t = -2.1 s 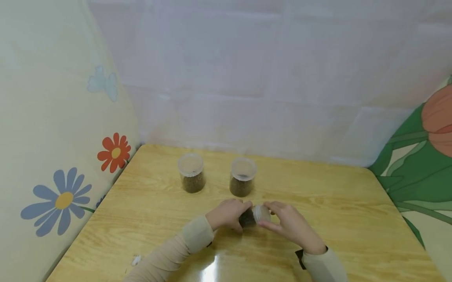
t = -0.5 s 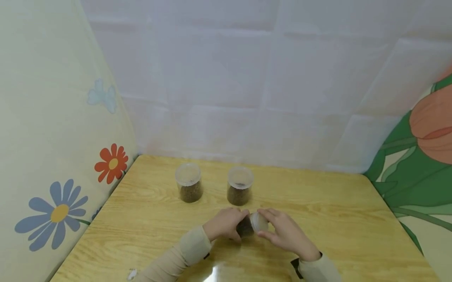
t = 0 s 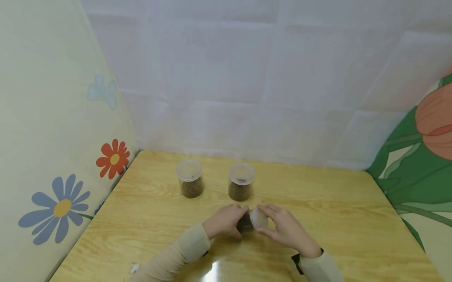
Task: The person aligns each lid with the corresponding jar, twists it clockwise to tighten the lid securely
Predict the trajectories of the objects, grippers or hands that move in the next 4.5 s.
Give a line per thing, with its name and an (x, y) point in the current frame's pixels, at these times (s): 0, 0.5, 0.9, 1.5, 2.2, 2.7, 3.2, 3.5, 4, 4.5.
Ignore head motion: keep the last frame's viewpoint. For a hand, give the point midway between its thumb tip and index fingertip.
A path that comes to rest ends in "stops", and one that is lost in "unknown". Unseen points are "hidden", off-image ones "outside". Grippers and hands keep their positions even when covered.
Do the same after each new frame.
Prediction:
small clear jar with dark contents: (246, 222) (248, 220) (247, 218) (247, 216) (252, 214) (260, 212) (271, 206) (275, 204) (282, 197) (286, 191)
small translucent plastic lid: (260, 219) (260, 216) (256, 213) (250, 209) (255, 206) (262, 204) (273, 199) (278, 197) (284, 190) (289, 184)
left hand: (246, 229) (249, 228) (248, 227) (253, 224) (258, 224) (265, 220) (275, 214) (278, 211) (284, 205) (288, 199)
right hand: (259, 220) (268, 217) (279, 215) (300, 214) (310, 213) (312, 213) stops

